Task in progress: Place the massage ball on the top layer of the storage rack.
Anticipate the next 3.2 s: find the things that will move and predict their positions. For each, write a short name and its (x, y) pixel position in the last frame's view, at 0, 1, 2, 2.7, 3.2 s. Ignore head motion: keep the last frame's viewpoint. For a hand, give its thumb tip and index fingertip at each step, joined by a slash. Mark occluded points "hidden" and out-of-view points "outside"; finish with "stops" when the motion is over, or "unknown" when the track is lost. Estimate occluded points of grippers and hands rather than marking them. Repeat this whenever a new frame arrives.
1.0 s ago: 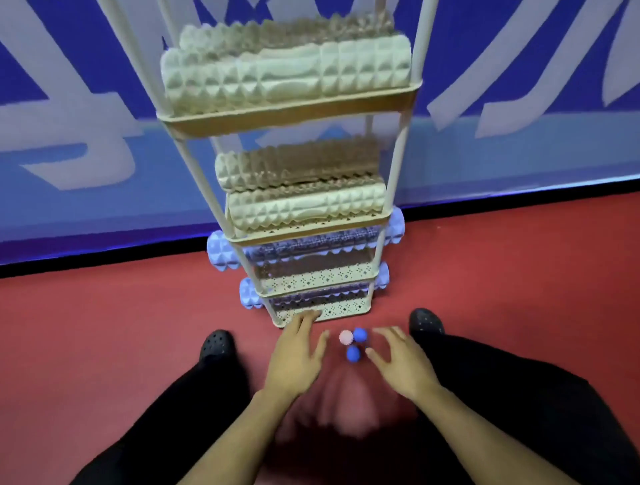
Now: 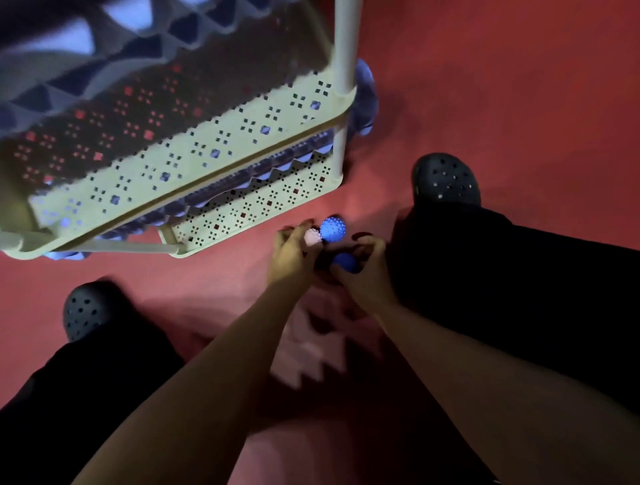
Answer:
pink spiky massage ball: (312, 237) (273, 277) hidden hidden hidden
blue spiky massage ball: (333, 229) (332, 254) hidden hidden hidden
blue spiky massage ball: (346, 263) (340, 296) hidden hidden hidden
left hand: (319, 247)/(311, 221) (270, 267)/(272, 266) unknown
right hand: (334, 273)/(358, 248) (335, 245)/(323, 259) unknown

